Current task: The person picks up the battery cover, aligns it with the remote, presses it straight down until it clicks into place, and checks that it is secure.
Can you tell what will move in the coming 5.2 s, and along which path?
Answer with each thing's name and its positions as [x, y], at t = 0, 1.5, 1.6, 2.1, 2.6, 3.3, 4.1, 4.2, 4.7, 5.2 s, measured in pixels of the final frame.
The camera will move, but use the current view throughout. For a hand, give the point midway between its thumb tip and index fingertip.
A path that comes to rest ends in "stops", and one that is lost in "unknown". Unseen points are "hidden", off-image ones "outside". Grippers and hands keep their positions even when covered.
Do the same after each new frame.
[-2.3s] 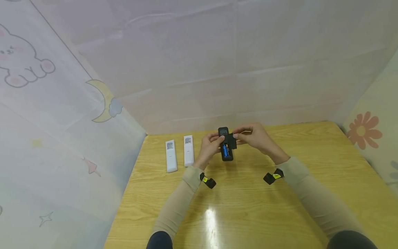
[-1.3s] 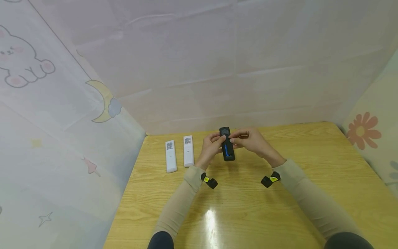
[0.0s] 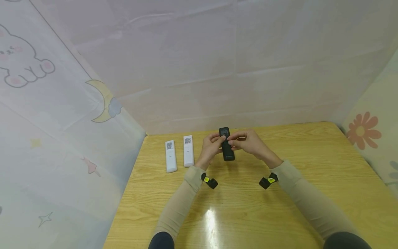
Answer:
black remote control: [226, 144] [227, 142] [227, 142] [228, 143] [228, 143] [227, 143] [225, 143] [224, 143] [221, 145] [216, 145]
black battery cover: [228, 149] [229, 149] [229, 149] [229, 150] [229, 150] [229, 151] [226, 151] [225, 151] [222, 153] [218, 154]
left hand: [227, 135] [228, 133] [228, 133] [229, 134] [229, 134] [228, 134] [226, 134] [225, 134] [221, 138] [217, 139]
right hand: [234, 141] [233, 142] [233, 143] [233, 143] [234, 142] [233, 142] [231, 143] [230, 143] [226, 144] [222, 144]

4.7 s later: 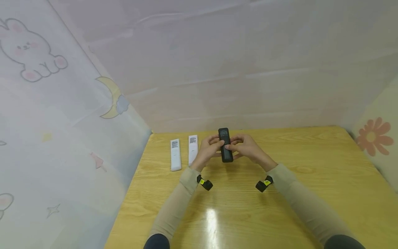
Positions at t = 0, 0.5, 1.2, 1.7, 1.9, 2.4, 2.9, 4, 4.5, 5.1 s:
black remote control: [226, 145] [221, 145] [216, 144] [214, 144] [214, 145] [213, 145] [212, 146] [212, 148] stops
black battery cover: [227, 154] [223, 154] [217, 153] [215, 152] [214, 153] [214, 154] [214, 154] [213, 156] stops
left hand: [226, 138] [222, 139] [217, 139] [215, 139] [214, 140] [214, 141] [214, 142] [213, 145] stops
right hand: [232, 145] [227, 145] [222, 144] [221, 144] [221, 144] [220, 146] [220, 146] [219, 148] stops

